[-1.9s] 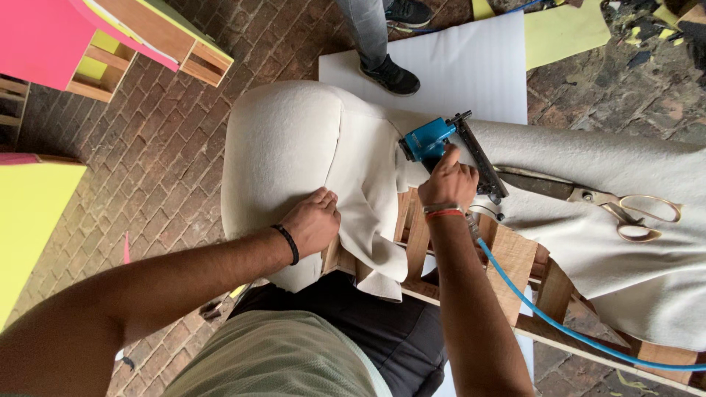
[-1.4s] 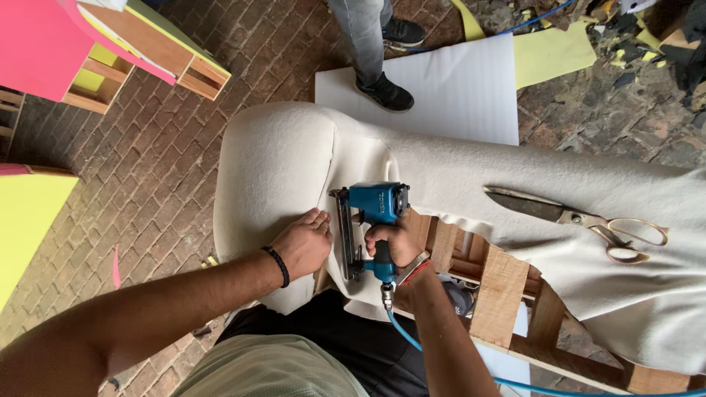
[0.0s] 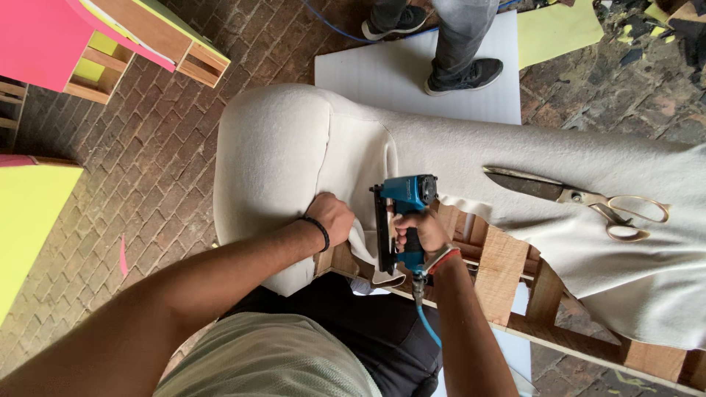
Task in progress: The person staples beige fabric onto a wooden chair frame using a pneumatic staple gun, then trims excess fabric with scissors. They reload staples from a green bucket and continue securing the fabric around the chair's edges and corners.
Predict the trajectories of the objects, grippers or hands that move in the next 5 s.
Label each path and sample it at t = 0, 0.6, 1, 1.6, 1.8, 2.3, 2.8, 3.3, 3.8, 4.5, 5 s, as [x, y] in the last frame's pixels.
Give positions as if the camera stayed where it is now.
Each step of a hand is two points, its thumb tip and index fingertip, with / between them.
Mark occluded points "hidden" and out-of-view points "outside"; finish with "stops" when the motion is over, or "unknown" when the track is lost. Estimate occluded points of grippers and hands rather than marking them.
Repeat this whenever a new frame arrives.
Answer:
blue pneumatic staple gun: [405, 214] [372, 206] [364, 209] [350, 207] [340, 211] [425, 183] [465, 143] [455, 135] stops
beige upholstery fabric: [359, 176] [357, 160] [354, 164] [362, 167] [361, 170] [375, 186] [385, 165] [383, 157] [383, 157] [383, 176] [372, 203]
left hand: [343, 224]/[337, 226] [333, 233]/[327, 238] [327, 241]/[319, 243] [324, 250]/[320, 244] [327, 248]/[325, 246] [354, 278]/[349, 257] [394, 202]/[392, 178] [386, 184]/[374, 173] [369, 187]/[366, 174] [407, 225]/[411, 219] [391, 159]/[404, 173]
right hand: [399, 222]/[394, 217] [373, 213]/[358, 209] [365, 221]/[352, 217] [358, 236]/[362, 231] [352, 231]/[354, 220] [425, 203]/[438, 173] [455, 171]/[466, 132] [405, 196]/[411, 181] [400, 180]/[409, 145] [406, 191]/[417, 203] [391, 197]/[392, 197]

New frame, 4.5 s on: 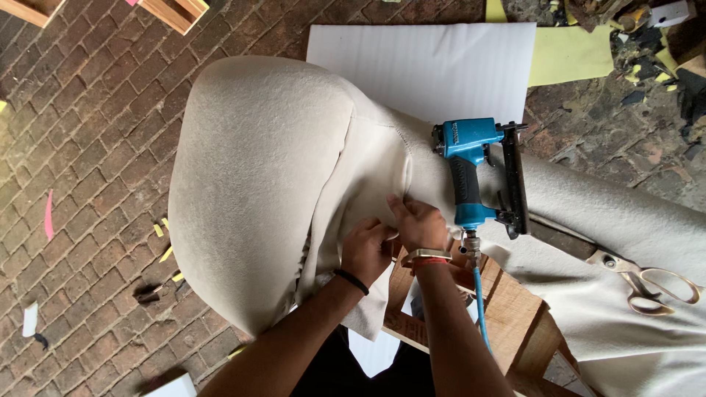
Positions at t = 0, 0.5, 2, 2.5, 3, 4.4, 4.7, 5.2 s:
blue pneumatic staple gun: [478, 169] [478, 169] [478, 169] [478, 169] [478, 169] [481, 112] [472, 132] [413, 226]
beige upholstery fabric: [372, 182] [356, 209] [357, 179] [366, 189] [370, 171] [393, 157] [397, 158] [410, 158]
left hand: [389, 240]/[396, 234] [385, 166]/[395, 183] [405, 235]/[397, 191] [402, 256]/[397, 218] [410, 234]/[401, 198] [429, 194]/[429, 187] [429, 193]/[429, 185] [419, 185]/[430, 176]
right hand: [393, 202]/[402, 215] [376, 205]/[377, 205] [394, 223]/[394, 217] [398, 220]/[399, 215] [401, 210]/[392, 203] [472, 143]/[512, 103] [487, 157]/[502, 112] [479, 242]/[464, 208]

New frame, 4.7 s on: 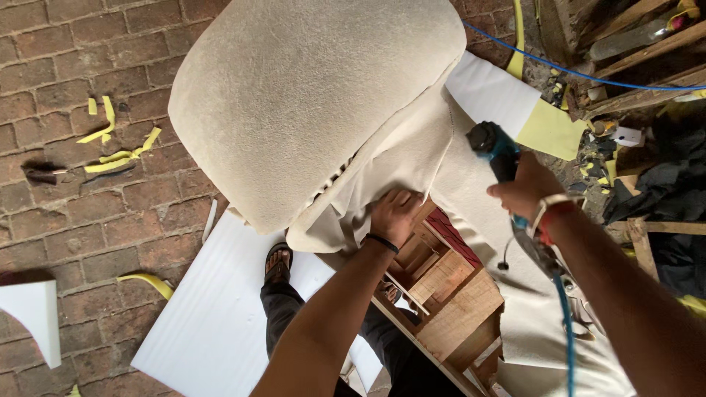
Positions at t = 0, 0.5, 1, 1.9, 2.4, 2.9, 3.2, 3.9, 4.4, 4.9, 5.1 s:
blue pneumatic staple gun: [503, 165] [427, 219] [426, 221] [447, 190] [406, 197] [429, 234] [429, 239] [422, 218] [483, 273] [479, 324] [529, 322]
beige upholstery fabric: [403, 160] [409, 167] [415, 163] [402, 179] [423, 156] [414, 165] [408, 167] [413, 159] [398, 168] [377, 169] [377, 169]
left hand: [414, 203]/[419, 197] [408, 193]/[423, 189] [435, 203]/[435, 198] [425, 218]/[441, 194] [425, 218]/[425, 212] [412, 212]/[424, 197] [423, 214]/[423, 193] [401, 176]/[421, 169] [400, 221]/[421, 195] [376, 256]/[388, 241] [442, 302]/[457, 266]
right hand: [487, 194]/[510, 164] [454, 261]/[451, 227] [441, 257]/[446, 231] [441, 210]/[451, 212] [413, 227]/[421, 226] [439, 270]/[440, 221] [435, 263]/[431, 223] [437, 244]/[436, 213] [470, 298]/[480, 251] [447, 336]/[465, 303] [466, 320]/[471, 322]

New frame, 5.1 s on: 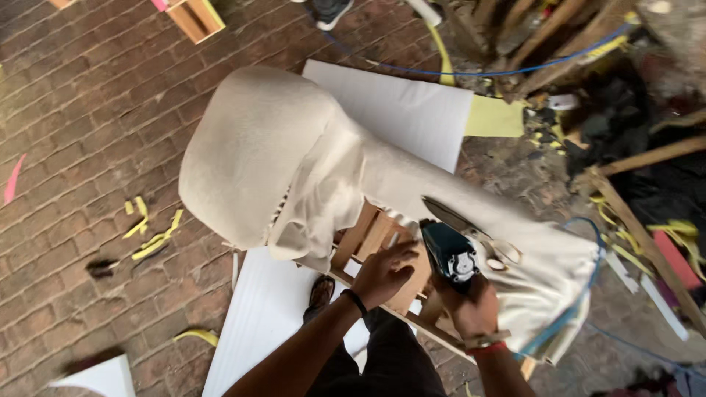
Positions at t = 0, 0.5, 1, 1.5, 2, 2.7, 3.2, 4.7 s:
blue pneumatic staple gun: [450, 256] [549, 373] outside outside outside outside outside outside
left hand: [411, 270]/[416, 239] [490, 330]/[533, 303] outside outside outside outside outside outside
right hand: [435, 280]/[443, 281] [522, 371]/[534, 338] outside outside outside outside outside outside

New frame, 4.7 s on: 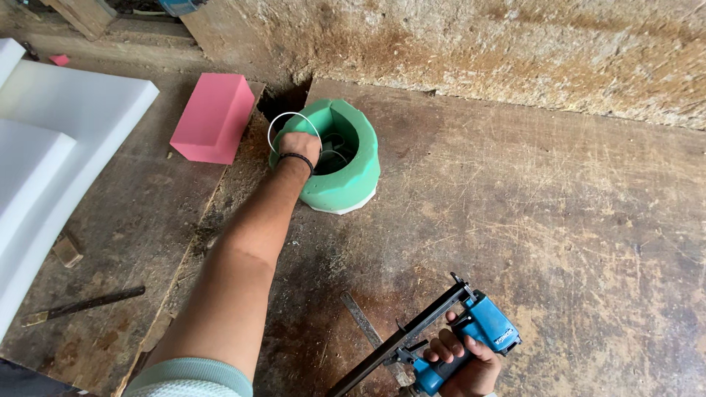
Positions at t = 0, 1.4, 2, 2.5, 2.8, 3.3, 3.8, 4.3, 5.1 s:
blue pneumatic staple gun: [455, 340] [476, 356] outside outside outside outside outside outside outside
long silver staple strip: hidden [405, 307] outside hidden hidden hidden hidden hidden hidden
left hand: [309, 145]/[309, 150] [384, 294]/[382, 277] outside outside outside outside outside outside outside
right hand: [469, 338]/[449, 317] [494, 360]/[469, 337] outside/[441, 393] outside outside outside outside outside outside

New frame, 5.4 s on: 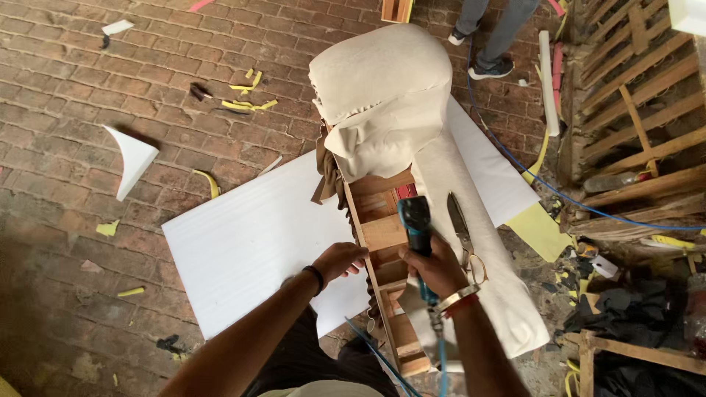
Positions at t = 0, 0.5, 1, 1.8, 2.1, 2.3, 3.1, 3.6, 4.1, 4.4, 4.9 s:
blue pneumatic staple gun: [417, 234] [411, 195] [413, 199] [408, 200] [404, 187] [393, 188] [392, 214] [385, 192] [379, 172] [362, 178] [430, 269]
beige upholstery fabric: [392, 141] [405, 151] [418, 159] [416, 167] [421, 164] [417, 170] [401, 160] [405, 151] [411, 146] [408, 149] [395, 156]
left hand: [364, 249]/[365, 259] [360, 205]/[368, 193] [354, 215]/[370, 193] [348, 205]/[369, 199] [349, 202]/[369, 197] [346, 199]/[369, 196] [340, 185]/[345, 181] [355, 172]/[370, 154] [333, 167]/[340, 154] [333, 167]/[330, 163] [348, 197]/[356, 190]
right hand: [401, 250]/[406, 237] [412, 206]/[410, 182] [406, 207]/[417, 196] [397, 202]/[402, 210] [396, 196]/[399, 201] [387, 199]/[391, 204] [388, 209]/[386, 208] [384, 189]/[383, 183] [371, 170]/[370, 169] [356, 173]/[355, 170] [413, 285]/[439, 266]

